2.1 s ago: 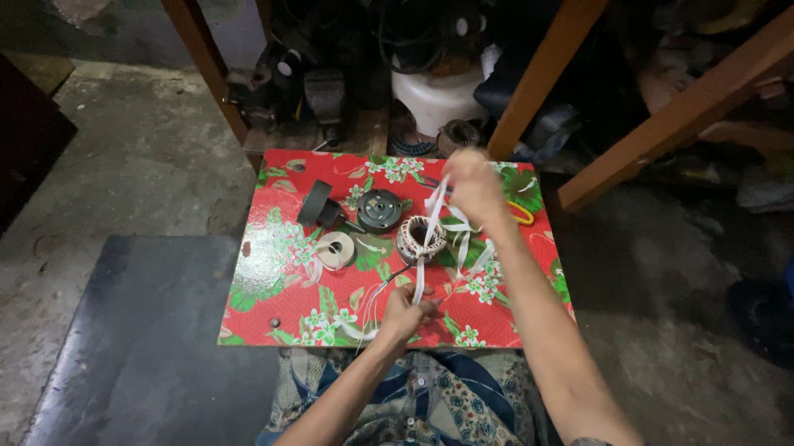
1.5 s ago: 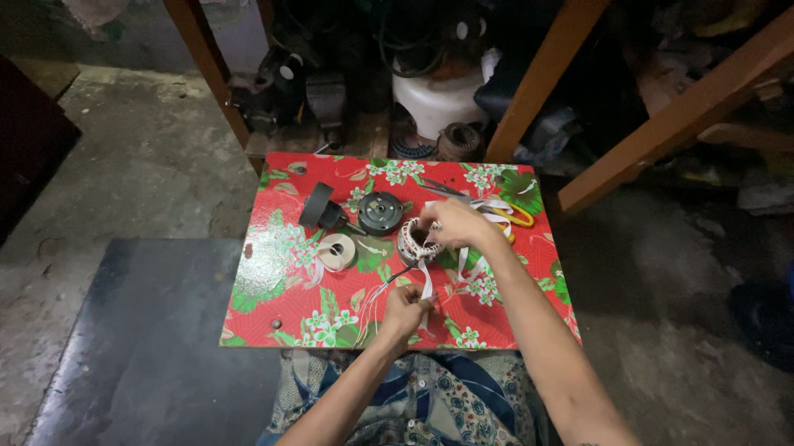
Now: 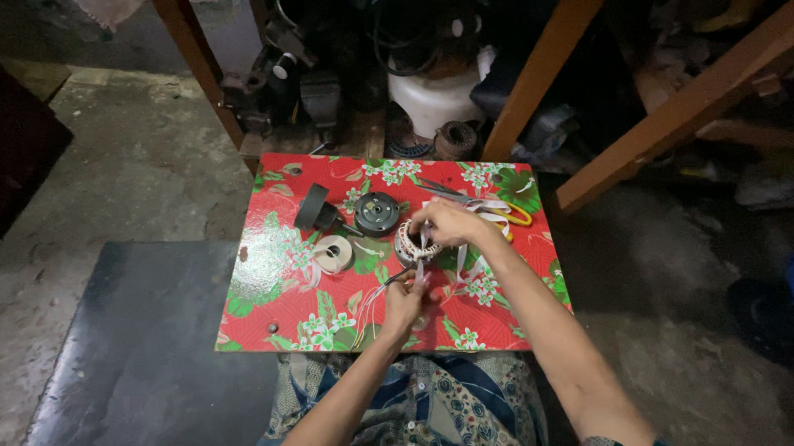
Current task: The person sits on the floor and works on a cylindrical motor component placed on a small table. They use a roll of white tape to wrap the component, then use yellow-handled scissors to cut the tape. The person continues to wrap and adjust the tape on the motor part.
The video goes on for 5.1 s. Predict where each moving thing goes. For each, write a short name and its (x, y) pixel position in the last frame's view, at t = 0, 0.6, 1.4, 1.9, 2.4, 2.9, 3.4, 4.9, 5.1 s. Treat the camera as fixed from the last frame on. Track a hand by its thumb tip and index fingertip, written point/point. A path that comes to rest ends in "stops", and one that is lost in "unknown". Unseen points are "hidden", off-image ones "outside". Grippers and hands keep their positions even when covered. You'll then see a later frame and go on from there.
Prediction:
long white cloth tape strip: (423, 259) (422, 257) (463, 252) (462, 253) (460, 253) (462, 255) (462, 257) (453, 301) (408, 300)
left hand: (423, 277)/(427, 275) (417, 268)/(427, 277) (419, 268)/(431, 276) (421, 267)/(428, 274) (425, 264)/(432, 274) (428, 268)/(436, 278) (435, 255)/(426, 264) (425, 252)/(424, 246) (416, 255)/(420, 248)
right hand: (427, 233)/(414, 230) (426, 246)/(423, 241) (424, 242)/(420, 236) (426, 247)/(422, 242) (423, 243)/(424, 233) (429, 236)/(430, 230) (424, 241)/(433, 229) (365, 366)/(382, 362) (404, 309)/(418, 310)

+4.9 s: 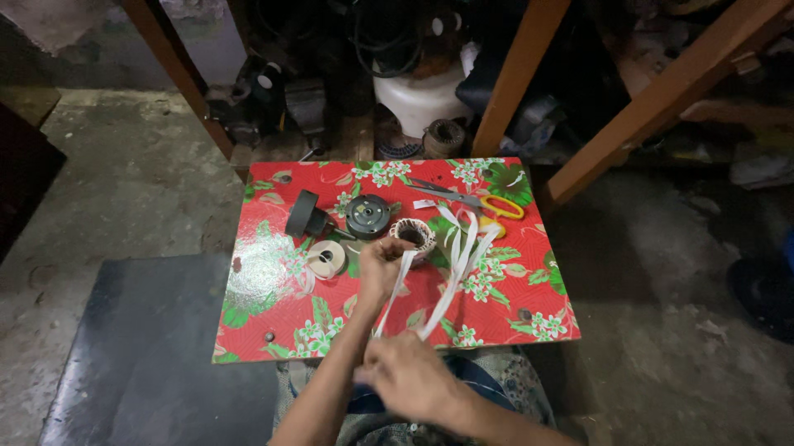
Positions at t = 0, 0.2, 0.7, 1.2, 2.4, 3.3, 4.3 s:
long white cloth tape strip: (444, 301) (400, 303) (409, 305) (400, 305) (407, 309) (448, 305) (449, 298)
left hand: (415, 255)/(414, 249) (407, 258)/(410, 251) (398, 250)/(408, 248) (395, 249)/(395, 244) (412, 240)/(407, 252) (411, 253)/(416, 252) (410, 250)/(414, 253)
right hand: (356, 372)/(374, 367) (395, 312)/(409, 312) (418, 266)/(415, 254) (415, 264)/(416, 261) (435, 266)/(426, 261) (425, 253)/(420, 247) (413, 248)/(406, 241)

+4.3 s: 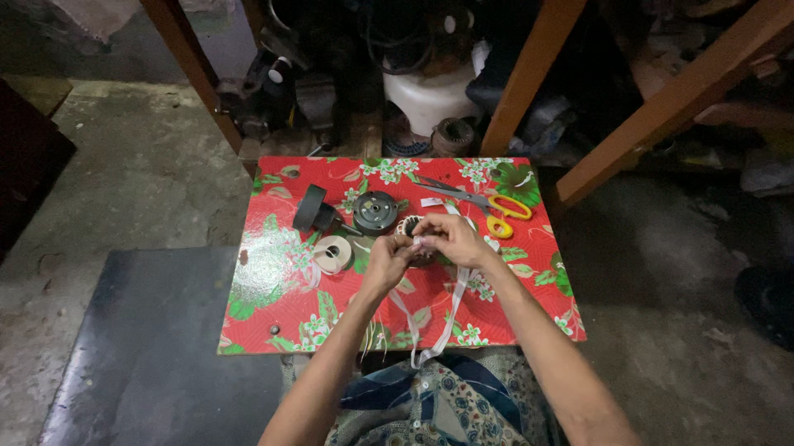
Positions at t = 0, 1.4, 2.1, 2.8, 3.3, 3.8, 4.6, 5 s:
long white cloth tape strip: (458, 294) (458, 293) (458, 296) (453, 306) (455, 302) (452, 311) (456, 300) (458, 292)
right hand: (423, 242)/(417, 235) (432, 246)/(426, 242) (434, 234)/(435, 228) (425, 242)/(430, 246) (430, 239)/(434, 243) (427, 242)/(431, 246) (433, 237)/(436, 242) (436, 226)/(439, 231)

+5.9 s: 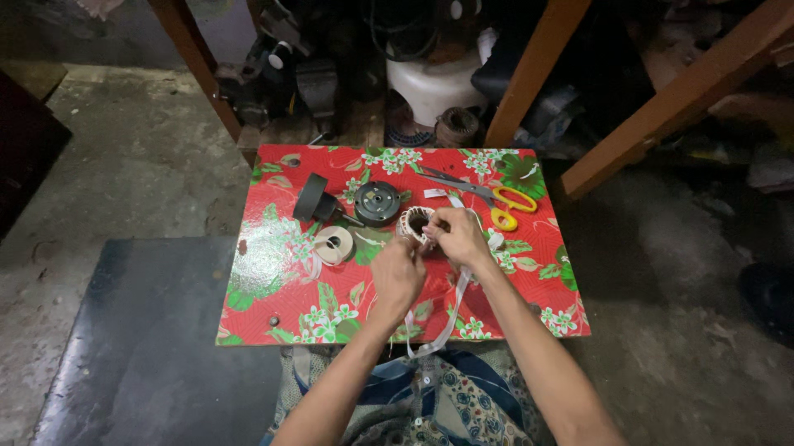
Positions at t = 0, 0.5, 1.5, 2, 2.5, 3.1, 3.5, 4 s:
left hand: (418, 250)/(417, 246) (415, 282)/(416, 273) (438, 265)/(420, 268) (429, 252)/(429, 253) (423, 249)/(431, 247) (421, 254)/(425, 248) (421, 259)/(425, 256) (426, 254)/(431, 258)

